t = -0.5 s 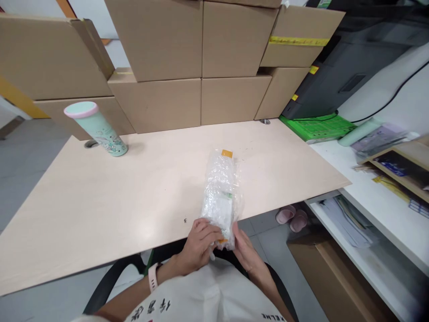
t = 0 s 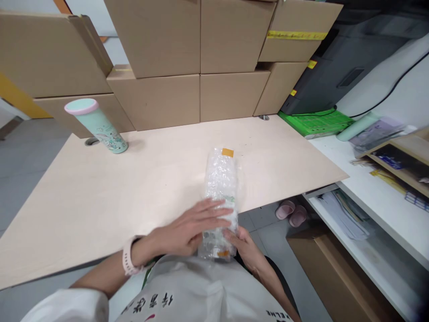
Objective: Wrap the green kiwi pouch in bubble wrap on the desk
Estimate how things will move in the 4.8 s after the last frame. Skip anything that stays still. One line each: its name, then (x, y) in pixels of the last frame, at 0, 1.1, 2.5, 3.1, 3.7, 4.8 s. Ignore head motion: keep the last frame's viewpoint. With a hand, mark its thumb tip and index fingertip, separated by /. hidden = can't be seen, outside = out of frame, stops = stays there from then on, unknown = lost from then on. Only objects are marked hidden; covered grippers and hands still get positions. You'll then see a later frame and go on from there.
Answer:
green kiwi pouch: (221, 224) (215, 188) (203, 175) (201, 166) (197, 172) (185, 188)
clear bubble wrap sheet: (221, 201) (215, 192) (203, 177) (200, 129) (225, 152) (233, 173)
left hand: (204, 229)/(232, 225) (211, 177)/(212, 172) (189, 171)/(188, 165) (177, 163)/(176, 160) (186, 171)/(185, 164) (176, 170)/(173, 169)
right hand: (225, 230)/(219, 228) (220, 193)/(218, 195) (219, 167)/(220, 170) (220, 123)/(222, 130) (220, 165)/(219, 170) (193, 203)/(194, 185)

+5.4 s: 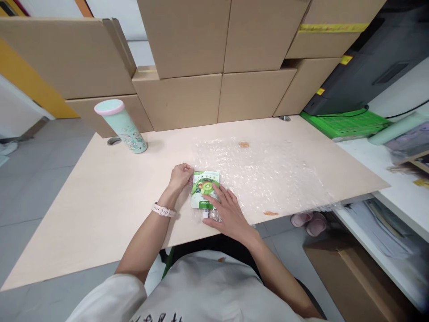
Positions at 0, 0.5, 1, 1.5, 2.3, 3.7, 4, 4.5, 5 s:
green kiwi pouch: (205, 191) (206, 192) (210, 190) (233, 186) (232, 185) (229, 193) (232, 192) (234, 193) (222, 188)
clear bubble wrap sheet: (258, 177) (258, 179) (258, 175) (266, 174) (265, 174) (245, 178) (243, 177) (246, 176) (230, 180)
left hand: (197, 170)/(193, 171) (200, 193)/(196, 196) (210, 188)/(202, 198) (244, 212)/(248, 202) (231, 213)/(237, 203) (239, 221)/(242, 205) (231, 213)/(243, 204) (233, 207)/(226, 186) (237, 225)/(235, 200)
right hand: (204, 219)/(203, 196) (206, 220)/(206, 199) (209, 219)/(210, 194) (247, 210)/(240, 209) (241, 199)/(243, 191) (234, 211)/(229, 211) (251, 208)/(244, 201) (242, 212)/(241, 197) (224, 219)/(222, 220)

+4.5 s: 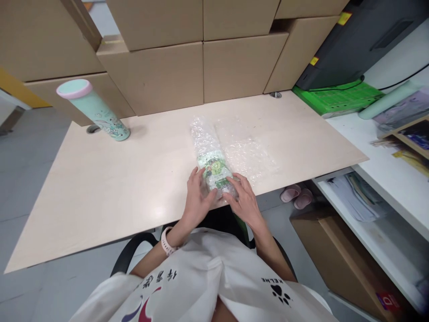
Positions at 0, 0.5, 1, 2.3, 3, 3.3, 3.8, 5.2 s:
green kiwi pouch: (217, 174) (204, 170) (211, 166) (213, 159) (214, 161) (215, 161) (223, 172) (201, 164)
clear bubble wrap sheet: (228, 157) (211, 162) (212, 161) (213, 151) (214, 152) (216, 147) (224, 151) (203, 169)
left hand: (215, 187)/(208, 168) (216, 203)/(212, 180) (225, 196)/(230, 179) (224, 178)/(228, 166) (216, 164)/(214, 160) (217, 168)/(216, 158) (213, 164)/(205, 135) (213, 175)/(202, 149)
right hand: (224, 191)/(224, 177) (207, 199)/(206, 200) (221, 200)/(223, 206) (237, 182)/(232, 181) (223, 175)/(219, 173) (227, 172)/(242, 154) (227, 181)/(227, 173) (205, 172)/(203, 153)

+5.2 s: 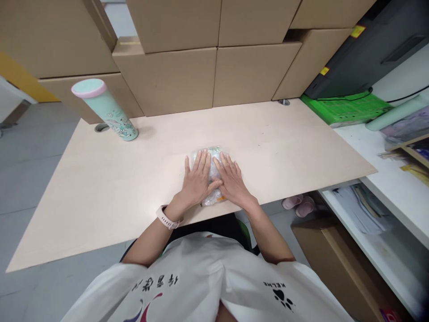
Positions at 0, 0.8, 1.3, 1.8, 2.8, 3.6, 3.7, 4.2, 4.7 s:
green kiwi pouch: (210, 170) (211, 172) (192, 170) (206, 174) (197, 174) (177, 180) (177, 180) (179, 183) (180, 190)
clear bubble wrap sheet: (210, 174) (212, 174) (206, 166) (217, 161) (228, 168) stops
left hand: (222, 181)/(212, 154) (212, 179)/(200, 157) (179, 155)/(187, 152) (195, 172)/(195, 162) (181, 162)/(180, 154) (167, 156)/(167, 151) (167, 159)/(165, 152) (176, 171)/(180, 163) (180, 174)/(183, 166)
right hand: (214, 178)/(213, 159) (226, 170)/(224, 165) (224, 161)/(213, 162) (237, 167)/(234, 168) (235, 177)/(231, 178) (185, 200)/(181, 186) (186, 199)/(183, 185) (188, 197)/(185, 180) (188, 195)/(186, 180)

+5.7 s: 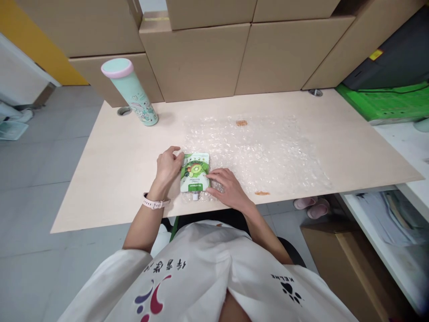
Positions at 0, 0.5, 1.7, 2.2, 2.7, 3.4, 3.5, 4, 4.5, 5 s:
green kiwi pouch: (195, 174) (221, 165) (229, 171) (230, 167) (233, 167) (230, 170) (232, 171) (258, 169) stops
clear bubble wrap sheet: (251, 157) (265, 157) (257, 161) (253, 157) (254, 157) (251, 161) (250, 161) (258, 157) (257, 157) (254, 153)
left hand: (182, 155)/(182, 151) (228, 190)/(228, 174) (234, 193)/(239, 173) (236, 188)/(246, 175) (235, 188)/(239, 175) (236, 194)/(228, 170) (239, 194)/(229, 167) (261, 195)/(268, 190) (260, 193)/(265, 191) (259, 195)/(264, 194)
right hand: (205, 189)/(203, 177) (229, 174)/(215, 170) (238, 179)/(228, 182) (250, 179)/(245, 175) (245, 184)/(248, 168) (239, 190)/(232, 173) (243, 191)/(233, 176) (266, 196)/(261, 197) (285, 194)/(290, 199) (269, 191)/(269, 196)

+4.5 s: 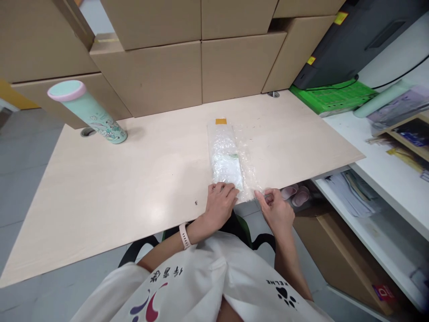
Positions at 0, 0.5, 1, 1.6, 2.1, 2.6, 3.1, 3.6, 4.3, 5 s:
green kiwi pouch: (228, 173) (228, 171) (228, 173) (223, 187) (215, 215) (218, 190) (194, 160) (189, 158) (188, 159) (195, 169)
clear bubble wrap sheet: (231, 160) (226, 156) (227, 161) (221, 176) (210, 204) (218, 196) (194, 162) (189, 160) (188, 162) (199, 161)
left hand: (234, 195)/(238, 192) (233, 198)/(237, 195) (230, 199)/(239, 190) (230, 227)/(236, 207) (207, 193)/(221, 171) (216, 209)/(200, 164) (191, 153)/(181, 140) (204, 172)/(195, 149) (179, 159)/(174, 152) (186, 165)/(179, 149)
right hand: (256, 192)/(263, 195) (239, 192)/(240, 197) (244, 193)/(241, 190) (227, 190)/(227, 185) (229, 216)/(221, 204) (231, 192)/(227, 181) (197, 159)/(205, 140) (196, 161)/(190, 147) (191, 164)/(200, 146) (210, 161)/(201, 159)

